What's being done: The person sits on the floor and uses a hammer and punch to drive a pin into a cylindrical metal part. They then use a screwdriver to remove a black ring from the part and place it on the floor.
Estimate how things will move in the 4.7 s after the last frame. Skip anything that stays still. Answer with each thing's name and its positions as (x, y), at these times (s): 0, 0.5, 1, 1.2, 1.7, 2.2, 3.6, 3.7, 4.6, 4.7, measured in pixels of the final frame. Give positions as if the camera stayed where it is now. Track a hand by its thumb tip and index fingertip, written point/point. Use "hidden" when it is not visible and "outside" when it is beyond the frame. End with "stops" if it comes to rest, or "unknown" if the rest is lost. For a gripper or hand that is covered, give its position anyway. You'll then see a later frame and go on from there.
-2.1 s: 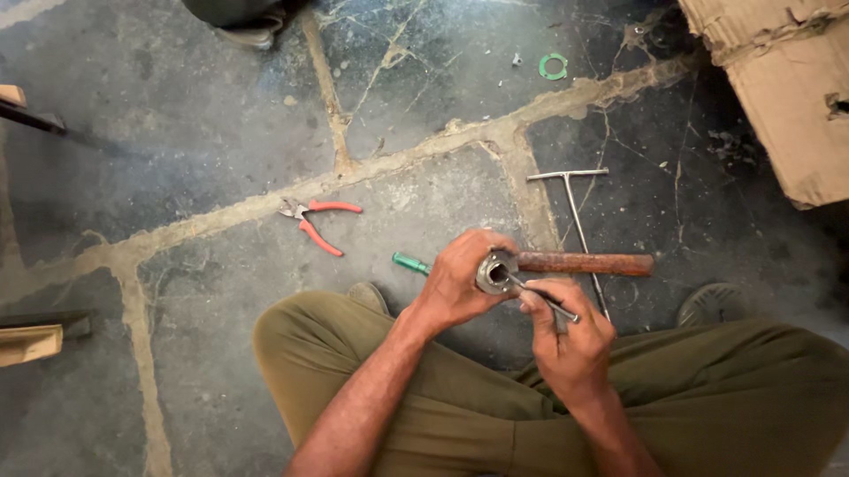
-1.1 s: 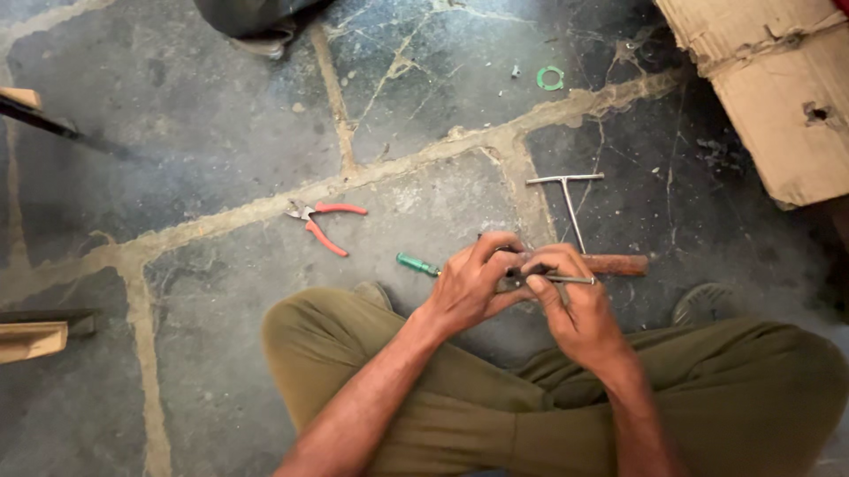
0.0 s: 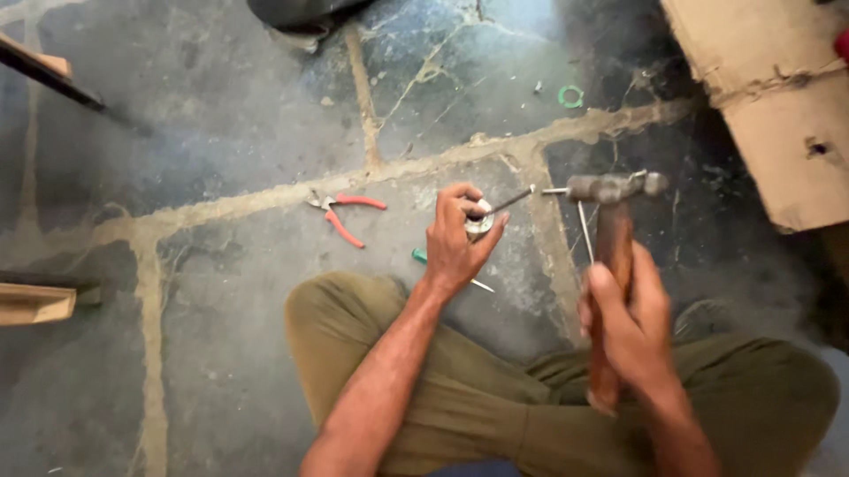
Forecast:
cylindrical metal housing: (478, 221) (483, 242) (482, 251) (484, 242) (484, 238) (434, 225) (520, 263) (517, 260) (483, 245) (473, 242)
thin steel punch: (508, 203) (523, 231) (499, 266) (502, 250) (497, 238) (417, 219) hidden hidden (471, 291) (471, 291)
ball-peen hammer with wooden handle: (612, 258) (624, 294) (578, 318) (799, 334) (655, 333) (554, 257) (582, 301) (582, 301) (558, 275) (563, 271)
round silver end cap with shaft: hidden hidden hidden hidden (470, 189) (489, 139) stops
left hand: (506, 218)/(477, 208) (511, 242)/(483, 231) (514, 252)/(483, 244) (514, 243)/(481, 235) (510, 237)/(482, 228) (418, 194)/(424, 208) (526, 291)/(525, 232) (528, 288)/(524, 228) (494, 268)/(487, 225) (482, 265)/(478, 224)
right hand: (607, 272)/(607, 257) (614, 312)/(630, 258) (583, 327)/(592, 277) (739, 371)/(771, 314) (637, 361)/(672, 307) (548, 271)/(567, 239) (553, 260)/(546, 248) (555, 260)/(553, 246) (546, 291)/(557, 262) (548, 287)/(562, 261)

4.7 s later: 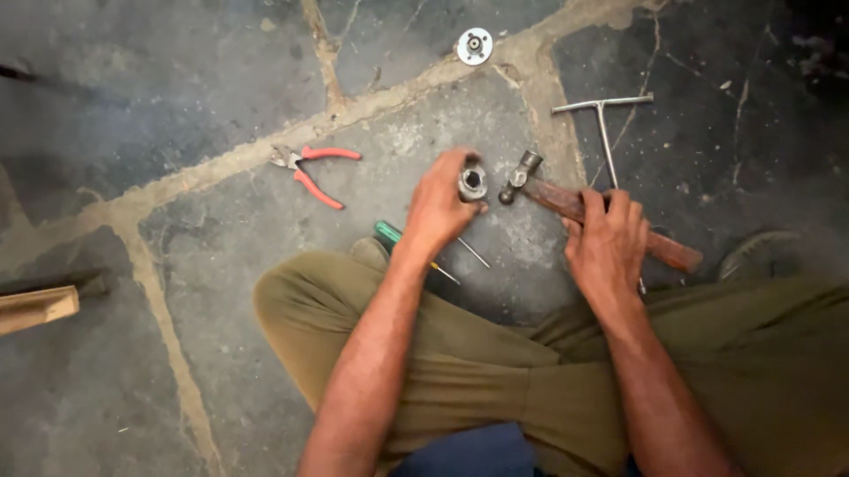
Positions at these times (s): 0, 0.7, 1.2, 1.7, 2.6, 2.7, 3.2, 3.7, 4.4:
cylindrical metal housing: (472, 182) (472, 178) (494, 180) (489, 194) (460, 173) stops
ball-peen hammer with wooden handle: (581, 209) (578, 230) stops
steel T-handle wrench: (609, 159) (614, 161) (624, 159) (763, 77) (535, 189) (576, 167) (522, 201) (547, 185) (530, 185)
left hand: (485, 207)/(475, 159) (481, 199)/(476, 153) (518, 214)/(499, 163) (484, 213)/(487, 172) (471, 203)/(458, 155) (473, 201)/(458, 154) stops
right hand: (567, 222)/(583, 190) (618, 212)/(639, 194) (630, 219)/(655, 196) (702, 171)/(705, 159) (561, 263)/(568, 227) (574, 256)/(587, 225) (551, 265)/(557, 229) (561, 266)/(570, 232) (553, 262)/(561, 232)

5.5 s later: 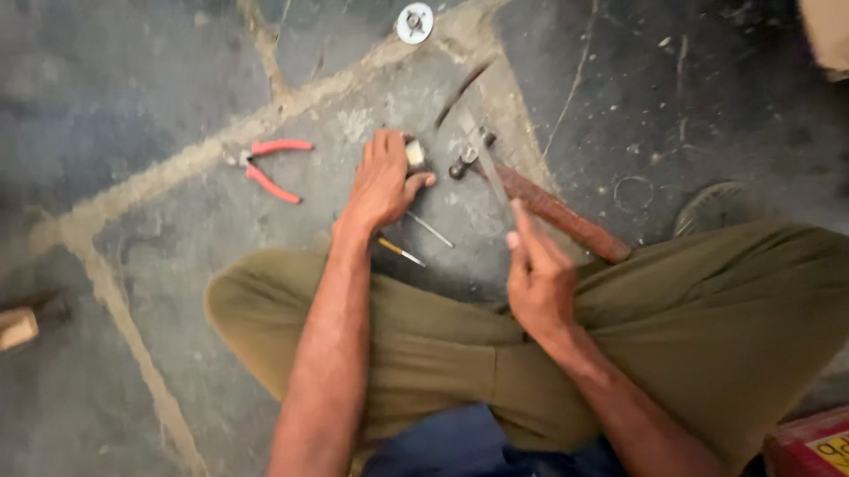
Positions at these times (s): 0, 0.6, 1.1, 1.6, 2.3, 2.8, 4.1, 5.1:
steel T-handle wrench: (487, 159) (475, 182) (505, 153) (497, 162) (516, 145) (494, 151) (494, 166) (555, 132)
right hand: (515, 236)/(519, 201) (507, 241)/(510, 210) (518, 235)/(523, 207) (512, 237)/(516, 206) (518, 234)/(526, 202) (513, 233)/(518, 201) (499, 243)/(505, 216) (560, 186)/(572, 163)

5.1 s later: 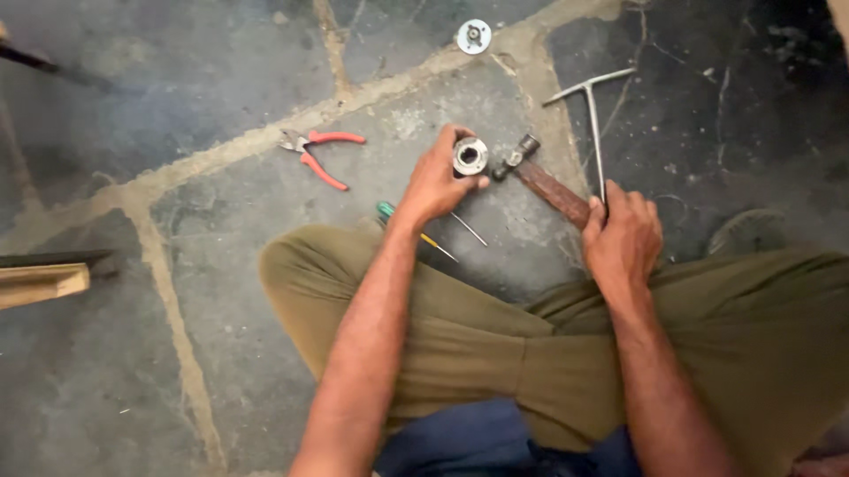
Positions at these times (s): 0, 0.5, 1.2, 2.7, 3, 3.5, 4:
cylindrical metal housing: (468, 156) (472, 164) (489, 177) (479, 198) stops
thin steel punch: (466, 228) (466, 228) (466, 228) (267, 95) (501, 119) (481, 143) (495, 162)
ball-peen hammer with wooden handle: (562, 199) (562, 199) (540, 180) (556, 203) (557, 196) (602, 161) (639, 209)
left hand: (484, 182)/(468, 138) (487, 189)/(469, 140) (519, 190)/(504, 137) (320, 103)/(334, 88) (507, 147)/(504, 120) (483, 167)/(482, 152) (490, 180)/(486, 171)
right hand: (593, 201)/(607, 181) (510, 240)/(505, 231) (554, 168)/(566, 166) (412, 203)/(409, 181) (554, 214)/(572, 170) (598, 154)/(604, 153) (626, 206)/(628, 189)

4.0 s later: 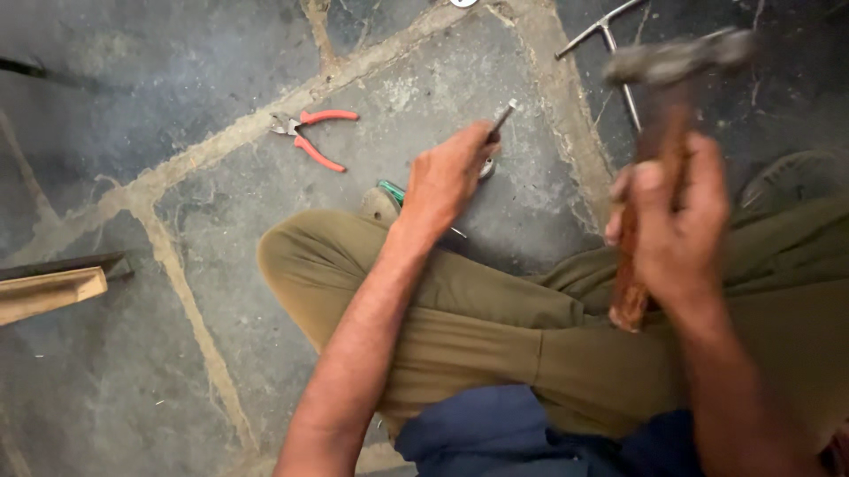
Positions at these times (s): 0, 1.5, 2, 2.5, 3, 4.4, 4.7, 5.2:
thin steel punch: (496, 127) (499, 148) (499, 149) (484, 139) (492, 129) (514, 134) (427, 99) (452, 109)
ball-peen hammer with wooden handle: (659, 166) (625, 203) (615, 202) (598, 199) (611, 201) (564, 212) (643, 177) (623, 191)
left hand: (494, 148)/(489, 138) (483, 164)/(487, 153) (481, 164)/(486, 155) (481, 155)/(482, 140) (487, 153)/(484, 141) (480, 164)/(488, 147) (444, 122)/(444, 115) (456, 137)/(453, 130)
right hand: (645, 163)/(647, 144) (601, 209)/(649, 133) (585, 203)/(613, 129) (598, 198)/(604, 135) (606, 202)/(618, 140) (555, 200)/(565, 140) (632, 159)/(630, 125) (607, 164)/(603, 139)

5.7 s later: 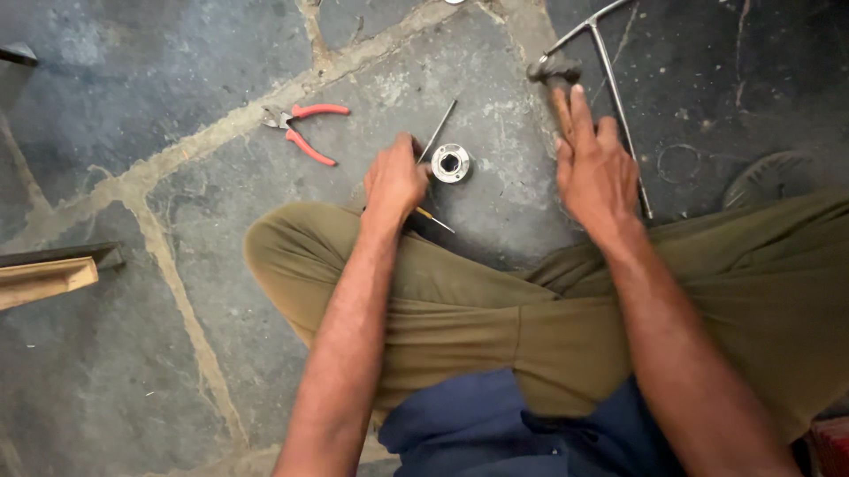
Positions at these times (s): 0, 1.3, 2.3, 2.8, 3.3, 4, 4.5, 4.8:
cylindrical metal housing: (450, 163) (462, 150) (472, 137) (472, 137) (474, 142) (492, 148) (497, 150) (506, 149)
thin steel punch: (435, 134) (451, 118) (439, 131) (404, 107) (412, 103) (463, 107) (482, 121) (493, 127)
left hand: (428, 168)/(414, 150) (473, 181)/(461, 141) (429, 157)/(418, 141) (408, 125)/(405, 119) (413, 102)/(421, 97) (479, 126)/(473, 109) (486, 138)/(487, 120) (484, 148)/(491, 129)
right hand: (562, 146)/(583, 89) (568, 154)/(591, 116) (537, 160)/(562, 111) (508, 173)/(527, 119) (476, 173)/(486, 122) (469, 176)/(497, 93) stops

